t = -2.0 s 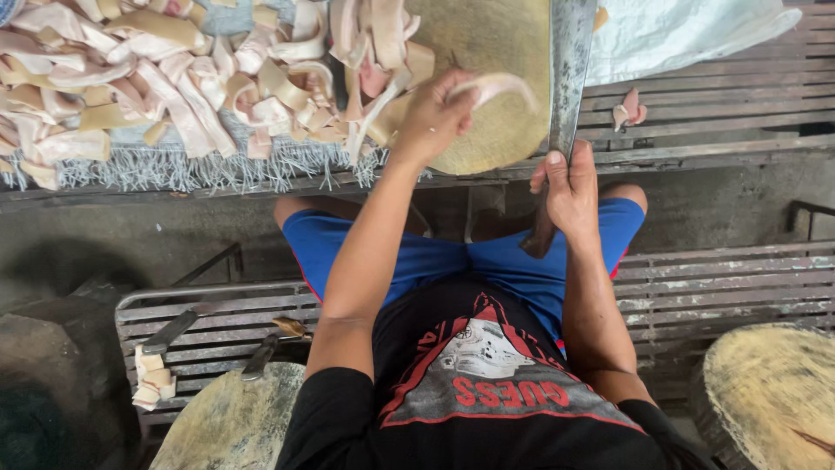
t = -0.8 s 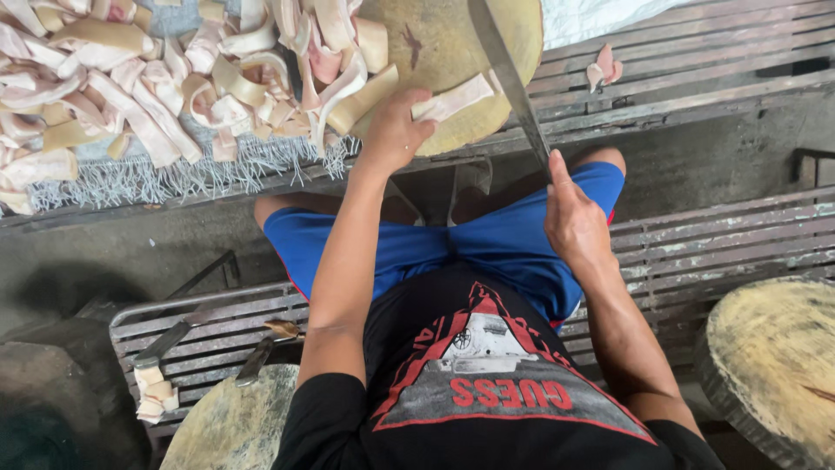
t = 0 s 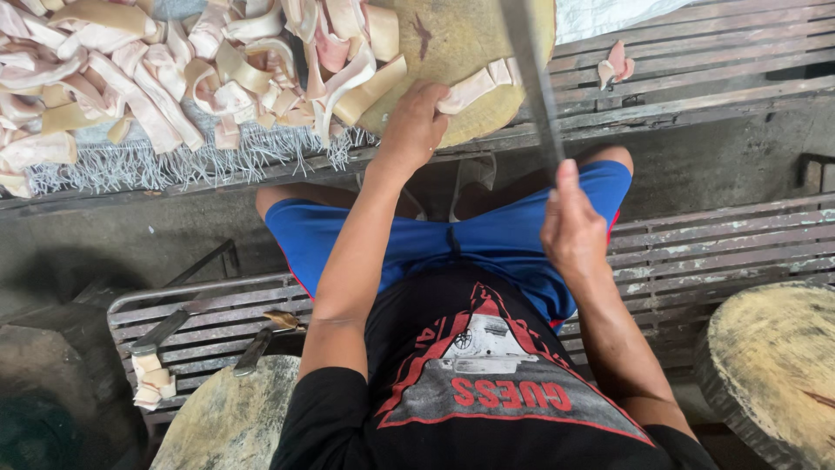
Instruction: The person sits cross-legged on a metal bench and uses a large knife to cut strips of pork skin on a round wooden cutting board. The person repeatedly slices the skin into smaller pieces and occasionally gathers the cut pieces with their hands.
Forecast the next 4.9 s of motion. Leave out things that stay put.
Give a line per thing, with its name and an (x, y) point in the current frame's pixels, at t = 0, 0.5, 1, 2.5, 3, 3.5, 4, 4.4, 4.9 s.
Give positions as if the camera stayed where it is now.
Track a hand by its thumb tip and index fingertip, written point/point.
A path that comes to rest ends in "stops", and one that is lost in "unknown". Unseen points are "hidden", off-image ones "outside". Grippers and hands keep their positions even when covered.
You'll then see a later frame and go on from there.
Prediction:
large knife: (540, 94) (543, 105) (558, 104) (593, 52) (567, 78) (522, 94) (508, 102) (551, 98) (517, 103)
tan and white pork skin strip: (372, 89) (372, 89) (372, 89) (383, 78) (472, 75) (476, 96) (456, 103) stops
left hand: (443, 117)/(444, 93) (433, 118)/(447, 100) (436, 110)/(450, 94) (385, 85)/(376, 77) (469, 100)/(493, 50) (465, 115)/(470, 76) (426, 129)/(422, 100) (438, 124)/(431, 103) (436, 125)/(434, 103)
right hand: (553, 191)/(568, 161) (553, 202)/(571, 169) (569, 203)/(589, 167) (602, 138)/(616, 97) (584, 175)/(597, 138) (566, 184)/(575, 149) (552, 193)/(558, 156) (563, 198)/(573, 159) (543, 204)/(549, 165)

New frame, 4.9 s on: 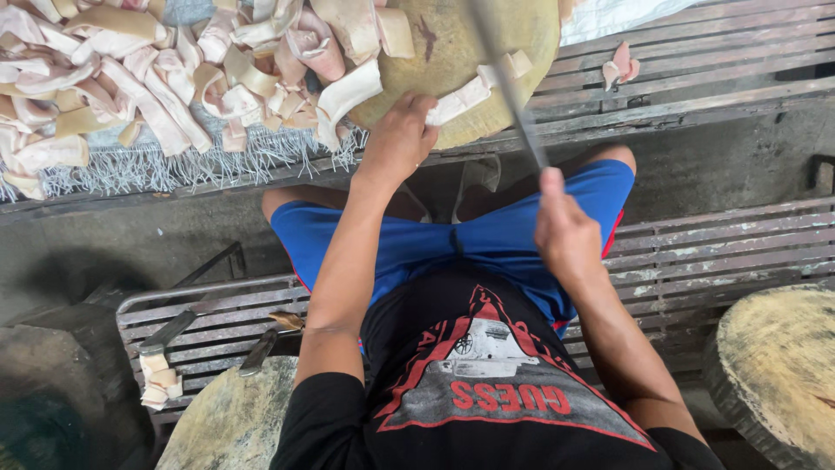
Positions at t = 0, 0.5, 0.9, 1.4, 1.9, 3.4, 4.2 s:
large knife: (515, 104) (510, 106) (569, 112) (502, 122) (585, 54) (515, 96) (581, 94)
tan and white pork skin strip: (457, 102) (460, 100) (465, 96) (473, 89) hidden hidden hidden
wide white pork skin strip: (347, 91) (347, 91) (347, 91) (352, 87) (374, 80) (480, 88) (482, 86)
left hand: (434, 126)/(432, 105) (445, 120)/(441, 100) (450, 123)/(438, 98) (359, 110)/(343, 85) (376, 104)/(363, 77) (450, 122)/(445, 92) (459, 119)/(456, 87)
right hand: (542, 206)/(547, 167) (539, 212)/(545, 172) (567, 213)/(593, 180) (548, 227)/(553, 191) (600, 142)/(613, 104) (558, 200)/(560, 158) (588, 200)/(612, 159)

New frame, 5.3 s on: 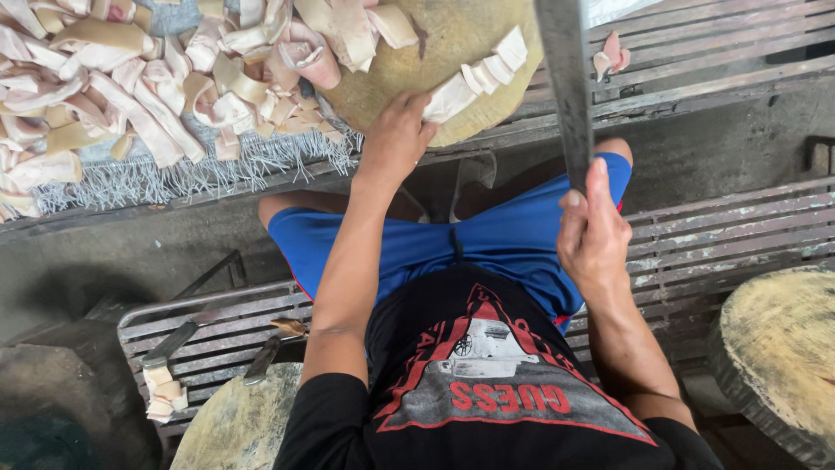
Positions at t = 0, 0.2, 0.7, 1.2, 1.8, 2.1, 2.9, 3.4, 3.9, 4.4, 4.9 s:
large knife: (571, 102) (479, 109) (469, 112) (464, 111) (514, 94) (551, 52) (580, 79) (527, 92) (515, 93) (492, 103) (484, 98)
wide white pork skin strip: (470, 84) (472, 84) (476, 82) (482, 71) (516, 40) hidden hidden hidden hidden hidden hidden
folded pale pork skin strip: hidden hidden hidden (358, 26) (349, 12) outside (450, 86) (452, 95) (461, 94) (468, 100) (474, 89)
left hand: (435, 126)/(427, 98) (437, 126)/(431, 99) (444, 122)/(436, 98) (425, 118)/(401, 80) (379, 50)/(388, 12) outside (427, 109)/(421, 85) (418, 123)/(416, 91) (432, 124)/(434, 92) (442, 122)/(438, 93) (452, 123)/(443, 94)
right hand: (576, 198)/(597, 164) (531, 210)/(530, 168) (524, 213)/(521, 173) (526, 210)/(525, 174) (568, 186)/(569, 148) (574, 144)/(580, 106) (583, 184)/(610, 144) (558, 196)/(570, 153) (552, 194)/(558, 153) (540, 205)/(539, 162) (537, 204)/(538, 163)

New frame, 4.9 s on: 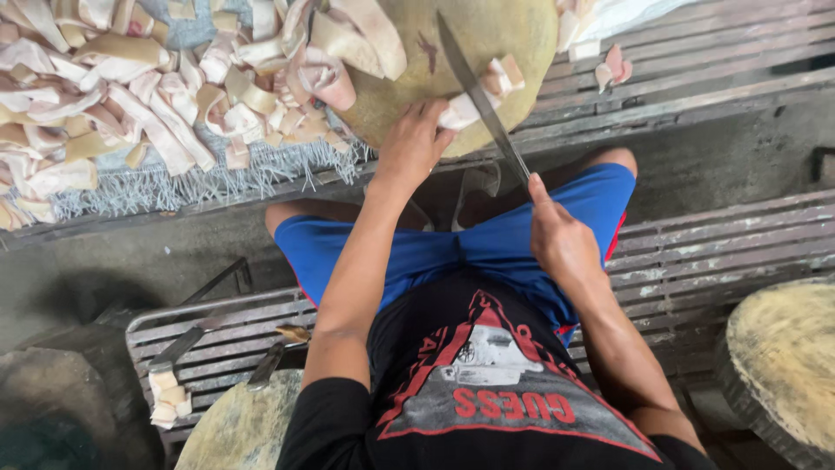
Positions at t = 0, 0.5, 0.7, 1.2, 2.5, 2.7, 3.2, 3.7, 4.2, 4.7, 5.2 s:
large knife: (485, 110) (480, 108) (545, 109) (495, 111) (589, 103) (513, 105) (538, 107) (543, 113) (550, 116) (540, 117) (560, 128)
long white pork skin strip: (382, 37) (382, 37) (382, 37) (372, 53) (451, 125) (452, 124) (455, 118) (459, 120) (464, 117) (471, 110) (476, 102)
left hand: (454, 133)/(445, 105) (457, 127)/(447, 102) (457, 128)/(444, 101) (409, 106)/(396, 79) (420, 162)/(427, 138) (418, 162)/(426, 140) (424, 149)/(431, 129) (431, 148)/(431, 129) (436, 146)/(434, 127) (442, 142)/(438, 122) (449, 137)/(440, 117)
right hand: (538, 213)/(538, 173) (533, 214)/(532, 173) (569, 215)/(586, 181) (544, 219)/(550, 179) (591, 207)/(619, 174) (553, 196)/(560, 166) (555, 201)/(566, 166) (553, 209)/(566, 171) (557, 212)/(569, 174) (549, 211)/(562, 175) (558, 220)/(575, 182)

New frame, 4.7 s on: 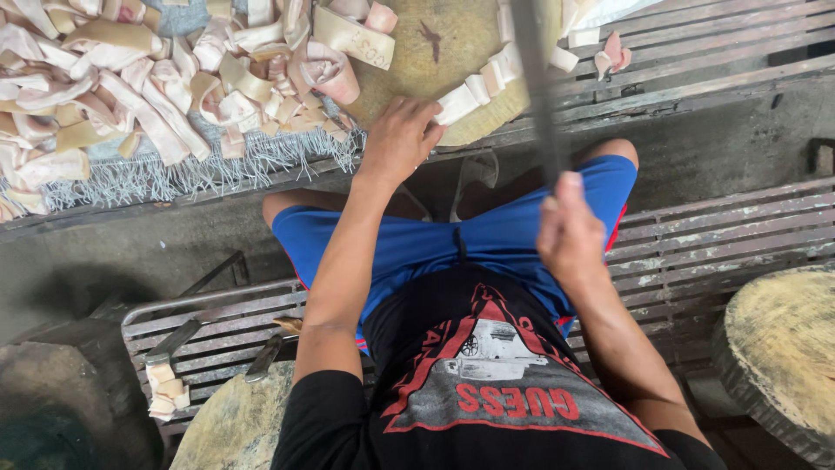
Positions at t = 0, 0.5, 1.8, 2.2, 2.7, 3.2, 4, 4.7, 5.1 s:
large knife: (540, 104) (560, 115) (540, 90) (585, 95) (578, 98) (567, 101) (533, 103) (485, 149) (565, 58)
beige pork skin strip: (354, 38) (354, 38) (491, 96) (482, 99) (482, 98) (478, 106) (482, 106) (485, 89) hidden
red-stained pork skin strip: (380, 18) (380, 18) (380, 18) (380, 18) (380, 18) (380, 18) (380, 18) (370, 43) (376, 45)
left hand: (440, 130)/(436, 110) (447, 125)/(438, 104) (480, 126)/(481, 88) (449, 134)/(447, 95) (444, 134)/(441, 108) (448, 133)/(445, 109) (452, 133)/(442, 112) (368, 64)/(373, 21) (385, 54)/(389, 41)
right hand: (548, 201)/(561, 163) (557, 209)/(575, 171) (565, 177)/(577, 136) (576, 188)/(586, 155) (571, 192)/(587, 158) (563, 194)/(578, 158) (563, 206)/(576, 171) (553, 229)/(553, 190) (589, 144)/(601, 107)

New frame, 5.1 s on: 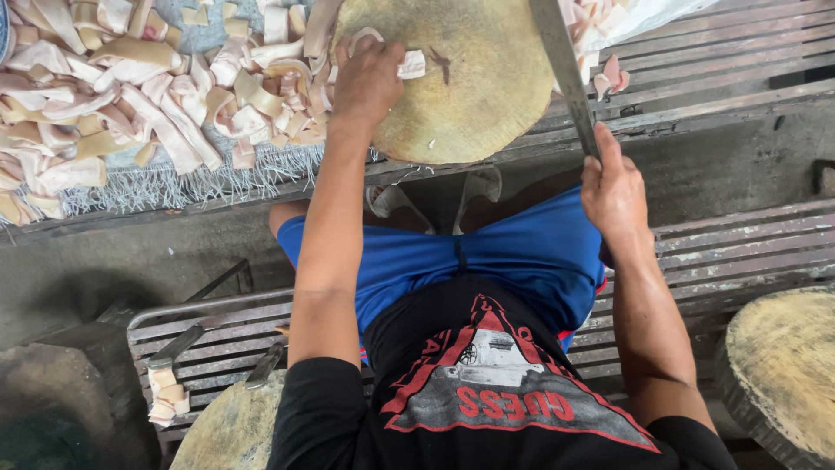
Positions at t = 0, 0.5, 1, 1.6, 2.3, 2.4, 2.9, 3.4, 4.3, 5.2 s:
large knife: (568, 76) (536, 110) (517, 118) (531, 108) (587, 118) (501, 124) (504, 126) (523, 125) (552, 128) (567, 79)
red-stained pork skin strip: (388, 60) (455, 108) (460, 122) (461, 128) (467, 126) (469, 126) (472, 127) (474, 122) (465, 121) hidden
curled pink pork skin strip: (359, 91) (359, 91) (359, 91) (359, 91) (359, 91) (359, 91) (359, 91) (359, 91) (359, 91) (401, 62)
left hand: (394, 69)/(398, 57) (482, 129)/(482, 92) (426, 144)/(427, 126) (413, 151)/(417, 139) (430, 148)/(432, 136) (431, 148)/(435, 138) (440, 151)/(444, 138) (455, 150)/(455, 133) (449, 151)/(444, 143) (408, 90)/(399, 72)
right hand: (591, 159)/(602, 123) (558, 199)/(571, 161) (552, 208)/(560, 169) (567, 209)/(576, 168) (581, 209)/(608, 177) (547, 220)/(543, 178) (548, 224)/(547, 183) (545, 219)/(539, 189) (567, 227)/(586, 202) (585, 158)/(597, 121)

